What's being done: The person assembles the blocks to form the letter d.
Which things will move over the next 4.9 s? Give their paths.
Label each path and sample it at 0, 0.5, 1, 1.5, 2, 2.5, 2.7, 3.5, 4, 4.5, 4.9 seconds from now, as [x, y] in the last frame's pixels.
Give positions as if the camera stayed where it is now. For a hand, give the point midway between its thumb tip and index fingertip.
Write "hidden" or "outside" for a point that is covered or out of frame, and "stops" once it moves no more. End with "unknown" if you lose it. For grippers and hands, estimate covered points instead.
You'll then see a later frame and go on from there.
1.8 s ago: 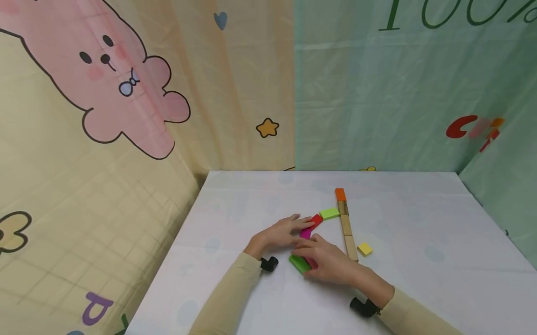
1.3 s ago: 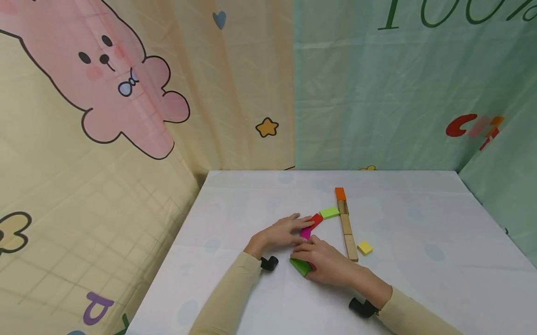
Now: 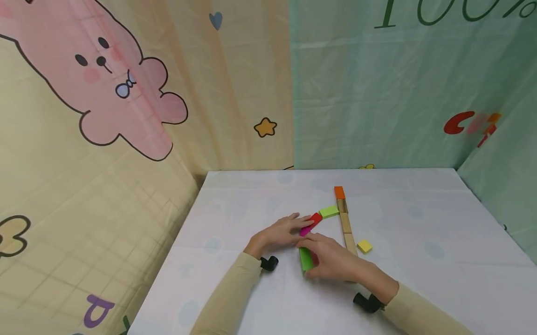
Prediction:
long green block: [306, 260] [314, 250] [323, 242] [327, 243] [328, 248] [329, 252] [328, 255] [331, 261] [331, 265] stops
left hand: [309, 232] [310, 232] [311, 231] [313, 238] [313, 242] stops
right hand: [298, 262] [305, 256] [314, 251] [320, 253] [321, 257] [323, 259] [325, 259] [324, 267] [322, 271] stops

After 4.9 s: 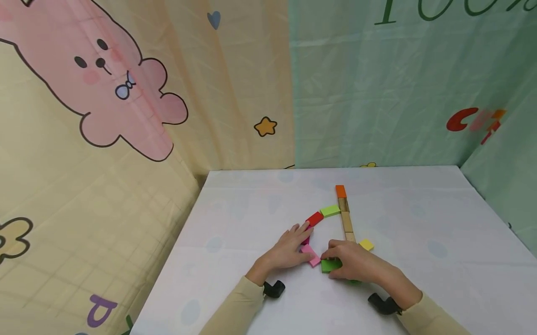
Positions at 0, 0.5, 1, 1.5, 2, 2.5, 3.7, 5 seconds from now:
small green block: [353, 277] [353, 277] [353, 277] [353, 277] [353, 277] [353, 276] [353, 275] [349, 266]
right hand: [322, 272] [320, 271] [320, 270] [319, 269] [329, 265] [345, 274] [350, 282] [348, 273]

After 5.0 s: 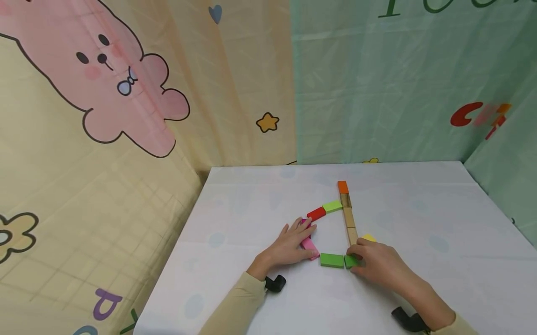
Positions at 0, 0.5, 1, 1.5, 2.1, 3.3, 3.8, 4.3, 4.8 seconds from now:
small yellow block: [368, 238] [368, 238] [368, 238] [368, 240] [368, 241] [370, 246] [370, 249] [365, 251] [361, 257]
right hand: [350, 268] [349, 267] [348, 267] [352, 258] [361, 248] [370, 251] [369, 254] [363, 258] [360, 262]

